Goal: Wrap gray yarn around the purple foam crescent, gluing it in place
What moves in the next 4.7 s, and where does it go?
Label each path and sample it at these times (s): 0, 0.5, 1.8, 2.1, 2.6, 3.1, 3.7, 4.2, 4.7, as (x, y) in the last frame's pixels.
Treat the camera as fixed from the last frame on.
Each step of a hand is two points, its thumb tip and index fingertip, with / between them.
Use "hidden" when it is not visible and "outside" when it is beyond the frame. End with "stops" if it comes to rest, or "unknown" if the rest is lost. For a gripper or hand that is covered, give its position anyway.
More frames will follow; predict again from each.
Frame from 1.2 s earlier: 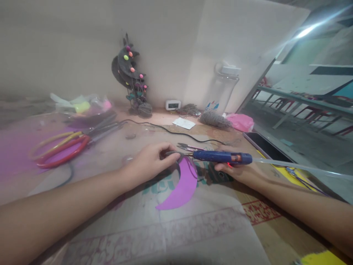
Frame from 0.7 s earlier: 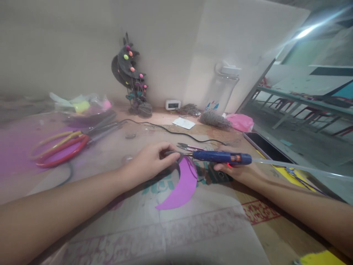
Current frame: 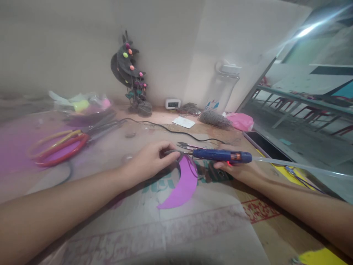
blue hot glue gun: (222, 156) (219, 155) (197, 114) stops
purple foam crescent with gray yarn: (188, 183) (187, 182) (188, 182) (187, 180) (188, 181) (188, 184) (189, 190) (190, 192) (190, 184)
left hand: (181, 153)/(177, 159) (180, 154)/(177, 160) (180, 153)/(176, 160) (181, 153)/(176, 160) (181, 153)/(177, 160) (181, 157)/(177, 164) (183, 161)/(179, 168) (185, 164)/(181, 169) (181, 152)/(177, 163)
right hand: (209, 163)/(218, 163) (209, 162)/(219, 163) (197, 120)/(199, 118) (207, 131)/(210, 131) (191, 161)/(187, 147) (195, 155)/(194, 158) (193, 152)/(194, 156) (192, 153)/(193, 158) (201, 144)/(199, 140)

